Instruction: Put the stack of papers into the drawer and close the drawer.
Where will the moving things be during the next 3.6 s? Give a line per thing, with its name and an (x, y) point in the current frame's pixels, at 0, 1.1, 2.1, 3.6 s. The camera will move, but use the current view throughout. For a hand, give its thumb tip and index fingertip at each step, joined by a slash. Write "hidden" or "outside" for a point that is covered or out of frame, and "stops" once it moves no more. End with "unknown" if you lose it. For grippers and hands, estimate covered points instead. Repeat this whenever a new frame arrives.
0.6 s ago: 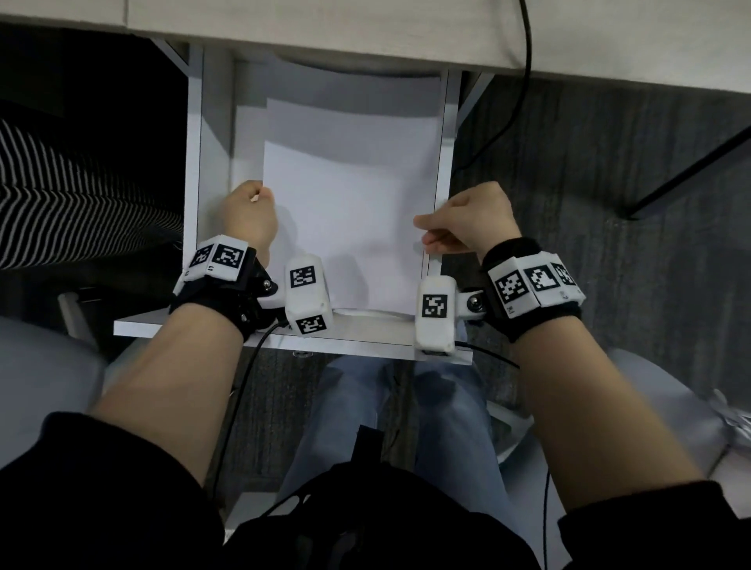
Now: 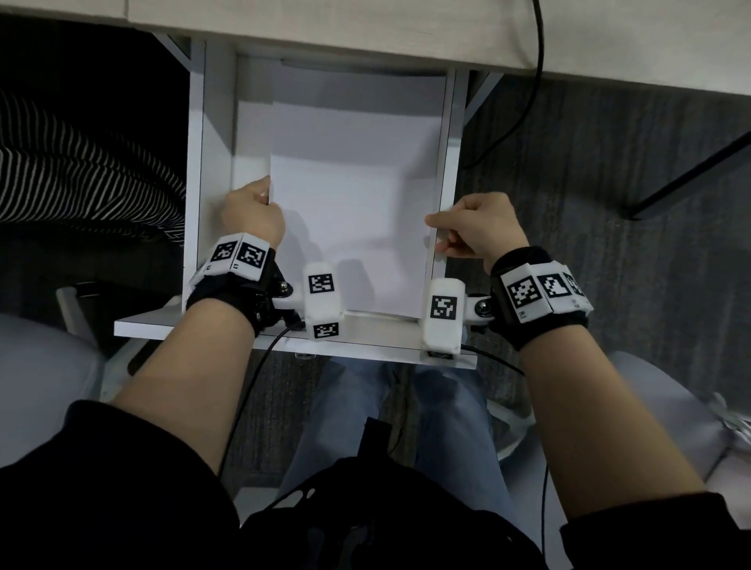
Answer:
white drawer: (325, 202) (325, 202) (322, 166) (352, 115)
left hand: (269, 210)/(283, 179) (295, 242)/(299, 223) (307, 300)/(338, 287) (359, 116)/(360, 76)
right hand: (427, 219)/(449, 223) (429, 272)/(436, 270) (462, 298)/(460, 278) (477, 132)/(495, 93)

